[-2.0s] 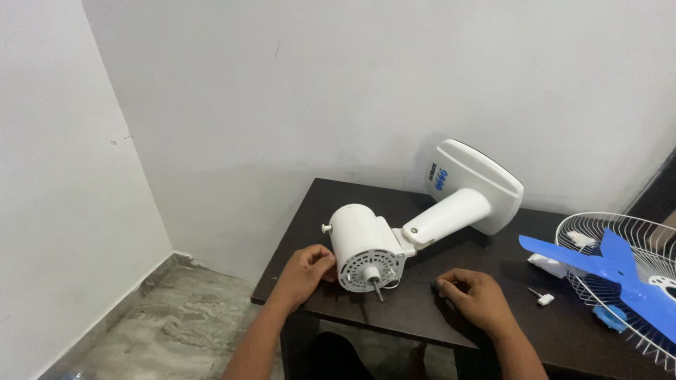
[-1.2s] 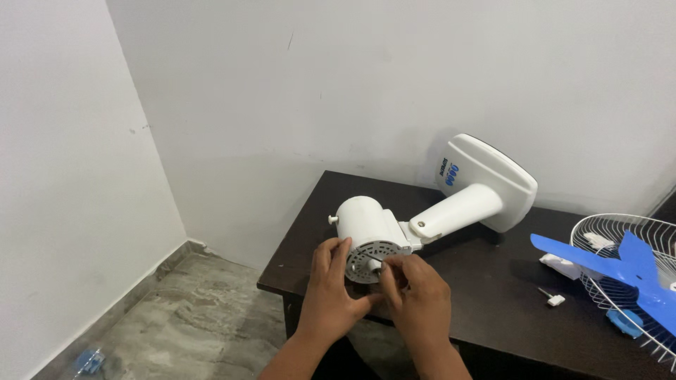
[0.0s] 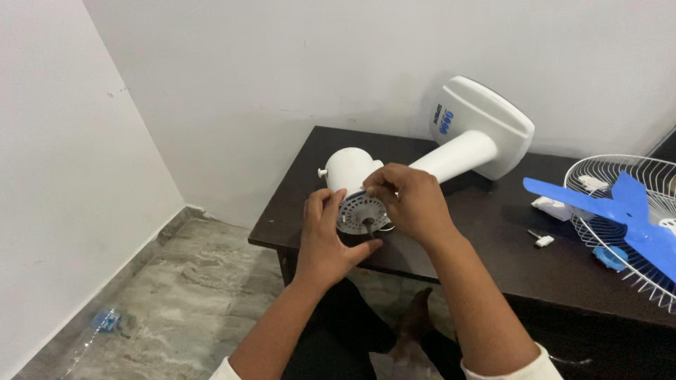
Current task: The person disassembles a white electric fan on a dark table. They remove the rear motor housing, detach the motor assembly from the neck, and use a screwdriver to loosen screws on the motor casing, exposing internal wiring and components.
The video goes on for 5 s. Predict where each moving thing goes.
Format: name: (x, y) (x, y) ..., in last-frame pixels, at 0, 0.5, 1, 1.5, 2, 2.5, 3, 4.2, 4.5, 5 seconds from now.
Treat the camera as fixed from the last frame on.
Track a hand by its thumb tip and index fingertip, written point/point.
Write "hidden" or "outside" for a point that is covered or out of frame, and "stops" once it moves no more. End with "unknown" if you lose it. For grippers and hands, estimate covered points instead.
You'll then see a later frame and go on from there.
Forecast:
thin blue screwdriver: hidden (356, 190) (350, 195) hidden hidden hidden hidden (419, 206) (416, 211) (401, 220)
left hand: (378, 248)/(341, 193) (378, 244)/(345, 191) (375, 244)/(341, 194) (371, 244)/(344, 195) (364, 248)/(340, 198) (371, 244)/(343, 197) (378, 246)/(344, 194) (378, 253)/(362, 186) (366, 215)/(344, 193) (347, 215)/(335, 211)
right hand: (371, 192)/(371, 187) (359, 182)/(362, 185) (360, 184)/(359, 186) (358, 213)/(354, 211) (367, 205)/(365, 199) (364, 203)/(364, 197) (361, 189)/(363, 189) (433, 207)/(430, 204) (429, 213)/(424, 211) (410, 222)/(409, 221)

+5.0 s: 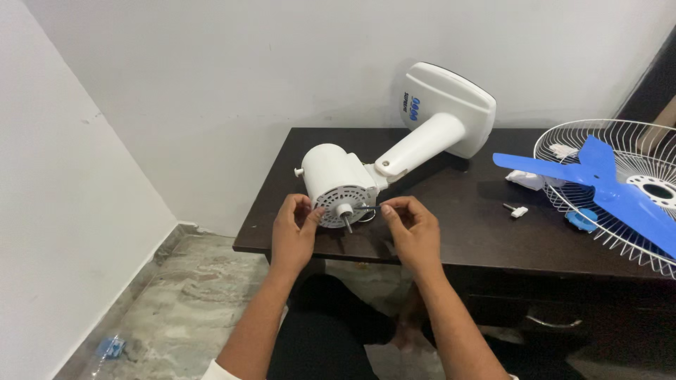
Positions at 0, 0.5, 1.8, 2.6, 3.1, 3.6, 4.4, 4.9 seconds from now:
thin blue screwdriver: (374, 208) (359, 239) (354, 248) (354, 256) (341, 248) hidden hidden hidden
left hand: (322, 209)/(311, 207) (323, 209)/(313, 211) (321, 231)/(329, 226) (328, 237)/(336, 231) (328, 238)/(334, 231) (337, 239)/(338, 230) (372, 159)/(370, 161) (372, 164)/(371, 164)
right hand: (382, 208)/(382, 208) (363, 238)/(363, 233) (360, 258)/(363, 258) (349, 260)/(354, 247) (321, 263)/(325, 256) (329, 232)/(338, 226) (322, 230)/(333, 228) (329, 245)/(330, 245)

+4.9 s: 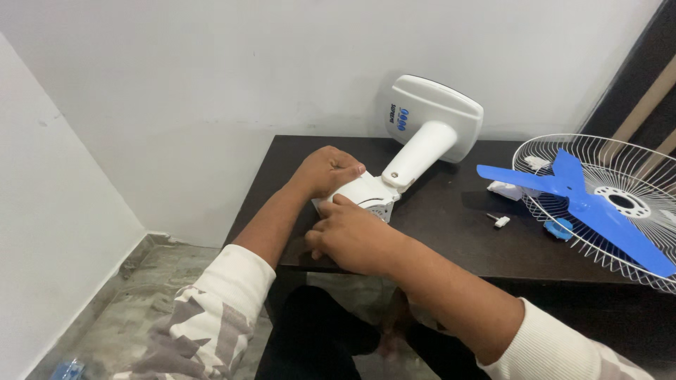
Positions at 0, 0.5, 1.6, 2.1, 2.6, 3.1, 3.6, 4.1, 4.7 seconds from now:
white fan body with motor, neck and base: (400, 171) (402, 163) (368, 141) (387, 144) (389, 147) (376, 143) (376, 149) stops
round white perforated motor cover: (375, 212) (357, 220) (345, 211) (355, 211) (342, 215) (345, 209) (339, 213) (340, 210) (345, 213)
left hand: (361, 169)/(359, 169) (358, 167)/(357, 166) (304, 161)/(312, 153) (329, 143)/(333, 145) (372, 153)/(350, 155) (345, 154)/(346, 144) (346, 163)/(348, 146) stops
right hand: (320, 249)/(321, 249) (375, 194)/(368, 198) (352, 225)/(361, 208) (361, 226)/(379, 199) (350, 229)/(370, 198) (350, 226)/(374, 208) (341, 228)/(371, 216) (358, 224)/(371, 214) (394, 224)/(385, 206)

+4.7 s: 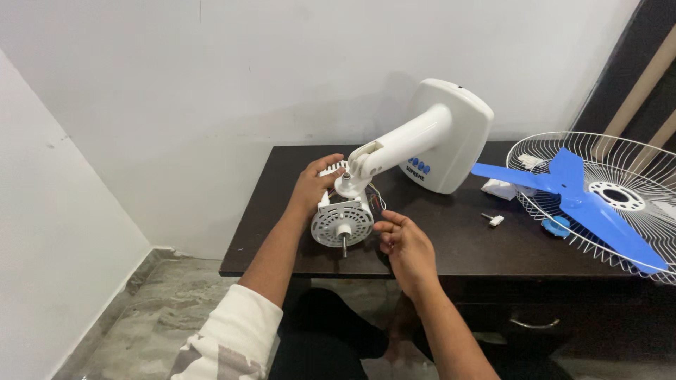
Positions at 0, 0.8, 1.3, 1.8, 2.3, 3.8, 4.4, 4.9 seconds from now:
round white perforated motor cover: (342, 225) (354, 219) (351, 222) (353, 224) (358, 222) (354, 228) stops
thin blue screwdriver: hidden (388, 232) (372, 199) hidden hidden (390, 257) (386, 259) (388, 240)
left hand: (343, 170)/(342, 158) (373, 221)/(354, 204) (365, 233)/(341, 196) (374, 232)/(342, 201) (377, 222)/(348, 206) (337, 226)/(331, 200) (332, 232)/(322, 229) (330, 234)/(322, 234)
right hand: (393, 233)/(382, 215) (395, 227)/(397, 219) (384, 207)/(378, 202) (373, 205)/(370, 198) (374, 189)/(373, 186) (392, 257)/(393, 248) (388, 261)/(392, 256) (393, 242)/(391, 240)

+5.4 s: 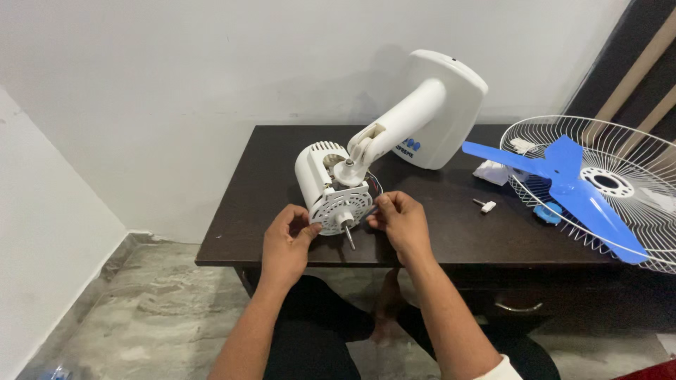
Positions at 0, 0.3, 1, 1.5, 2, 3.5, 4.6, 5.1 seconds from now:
white fan body with motor, neck and base: (372, 141) (370, 141) (367, 143) (384, 128) (385, 134) (385, 145) (387, 151) (398, 152)
thin blue screwdriver: (375, 210) (388, 208) hidden hidden hidden (360, 249) stops
left hand: (320, 228)/(310, 227) (315, 219)/(305, 218) (314, 213)/(300, 213) (364, 221)/(304, 184) (346, 201)/(309, 180) (338, 209)/(311, 214) (343, 215)/(314, 218) (346, 215)/(316, 216)
right hand: (382, 199)/(375, 206) (392, 182)/(382, 194) (348, 213)/(362, 218) (362, 199)/(371, 215) (408, 200)/(388, 211) (364, 259)/(365, 246) (366, 254)/(359, 260) (370, 258)/(367, 263)

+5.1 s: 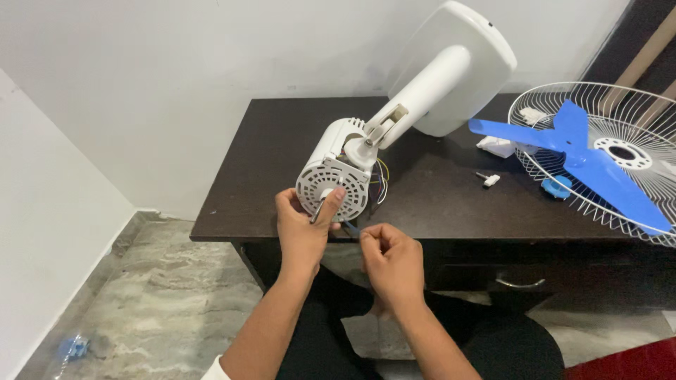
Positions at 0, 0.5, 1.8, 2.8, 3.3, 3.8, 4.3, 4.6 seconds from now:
white fan body with motor, neck and base: (392, 122) (407, 135) (367, 138) (372, 141) (375, 138) (380, 140) stops
round white perforated motor cover: (332, 191) (327, 176) (292, 159) (298, 171) (295, 174) (277, 177) (277, 182) (325, 192)
thin blue screwdriver: (353, 229) hidden (453, 145) (453, 145) (453, 145) (453, 145) (453, 145) (415, 207)
left hand: (339, 191)/(309, 193) (336, 180)/(295, 158) (297, 167)/(263, 134) (302, 179)/(273, 141) (296, 179)/(271, 144) (277, 180)/(250, 157) (281, 192)/(237, 171) (331, 204)/(265, 158)
right hand: (365, 234)/(362, 240) (397, 191)/(383, 182) (401, 154)/(439, 119) (402, 160)/(441, 122) (406, 159)/(445, 120) (409, 160)/(448, 121) (426, 164)/(443, 128) (391, 230)/(397, 197)

